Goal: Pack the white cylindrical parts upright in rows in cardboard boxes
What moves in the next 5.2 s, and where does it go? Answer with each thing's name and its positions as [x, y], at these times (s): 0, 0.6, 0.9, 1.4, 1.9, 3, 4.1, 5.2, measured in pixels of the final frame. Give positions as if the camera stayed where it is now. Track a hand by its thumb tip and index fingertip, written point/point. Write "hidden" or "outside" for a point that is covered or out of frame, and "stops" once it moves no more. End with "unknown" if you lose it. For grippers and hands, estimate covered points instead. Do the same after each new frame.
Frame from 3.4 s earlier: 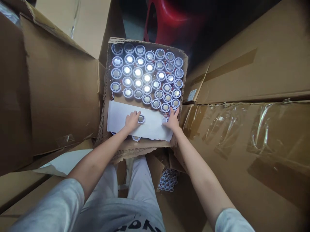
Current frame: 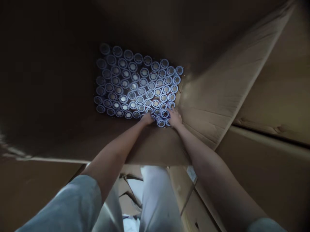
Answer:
bunch of white cylindrical parts: hidden hidden hidden outside outside outside hidden [154, 113]
right hand: [170, 120]/[166, 109] outside outside outside outside outside unknown

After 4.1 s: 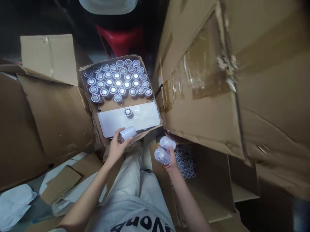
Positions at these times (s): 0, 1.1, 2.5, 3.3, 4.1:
bunch of white cylindrical parts: [128, 113] [128, 113] [128, 113] [128, 113] [120, 109]
bunch of white cylindrical parts: hidden hidden hidden [146, 93] [138, 92]

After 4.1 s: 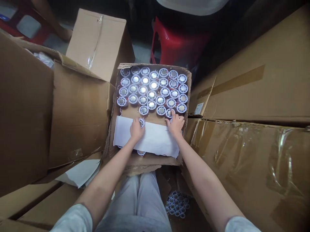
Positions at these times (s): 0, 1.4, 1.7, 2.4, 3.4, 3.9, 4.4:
bunch of white cylindrical parts: [141, 122] hidden hidden outside hidden hidden hidden
bunch of white cylindrical parts: [170, 114] [135, 158] hidden outside hidden hidden hidden
right hand: [167, 119]/[171, 111] [141, 152]/[157, 117] unknown

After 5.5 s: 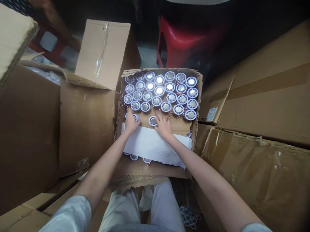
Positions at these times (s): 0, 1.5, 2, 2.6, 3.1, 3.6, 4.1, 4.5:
bunch of white cylindrical parts: [154, 121] [181, 162] [186, 171] hidden hidden outside hidden hidden
bunch of white cylindrical parts: [133, 118] [166, 109] [179, 110] hidden hidden outside outside hidden
left hand: [139, 121]/[134, 111] [168, 118]/[167, 104] [180, 120]/[183, 108] unknown
right hand: [157, 125]/[154, 117] [183, 159]/[189, 153] [197, 169]/[189, 163] unknown

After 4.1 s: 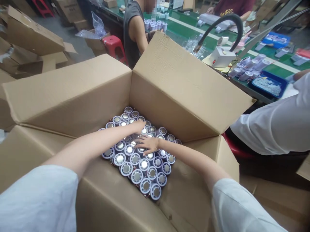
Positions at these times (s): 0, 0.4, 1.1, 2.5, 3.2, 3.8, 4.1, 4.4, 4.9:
bunch of white cylindrical parts: hidden hidden hidden hidden [201, 167] [209, 177] [216, 177] [212, 180] [199, 200]
bunch of white cylindrical parts: hidden hidden hidden hidden [220, 184] [217, 184] [216, 184] [220, 191] outside
left hand: [140, 134]/[144, 126] [150, 132]/[153, 124] [152, 139]/[155, 128] outside [203, 174]/[202, 165] [210, 181]/[210, 172] [214, 182]/[219, 174] [209, 183]/[213, 176] [203, 204]/[200, 190]
right hand: [142, 156]/[134, 148] [137, 167]/[131, 152] [145, 169]/[142, 160] outside [218, 188]/[221, 182] [215, 188]/[217, 182] [214, 188]/[216, 181] [217, 194]/[221, 188] outside

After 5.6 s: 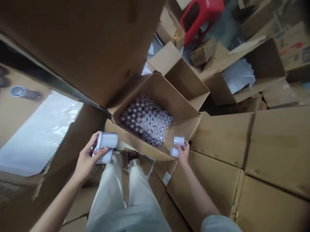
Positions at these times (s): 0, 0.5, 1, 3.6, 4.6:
bunch of white cylindrical parts: [106, 147] [142, 123] [140, 133] hidden hidden
bunch of white cylindrical parts: [177, 146] [149, 126] [145, 129] hidden hidden
left hand: [108, 145]/[101, 130] [140, 124]/[145, 122] [137, 132]/[143, 132] unknown
right hand: [178, 143]/[183, 140] [148, 129]/[148, 124] [145, 132]/[145, 126] outside outside

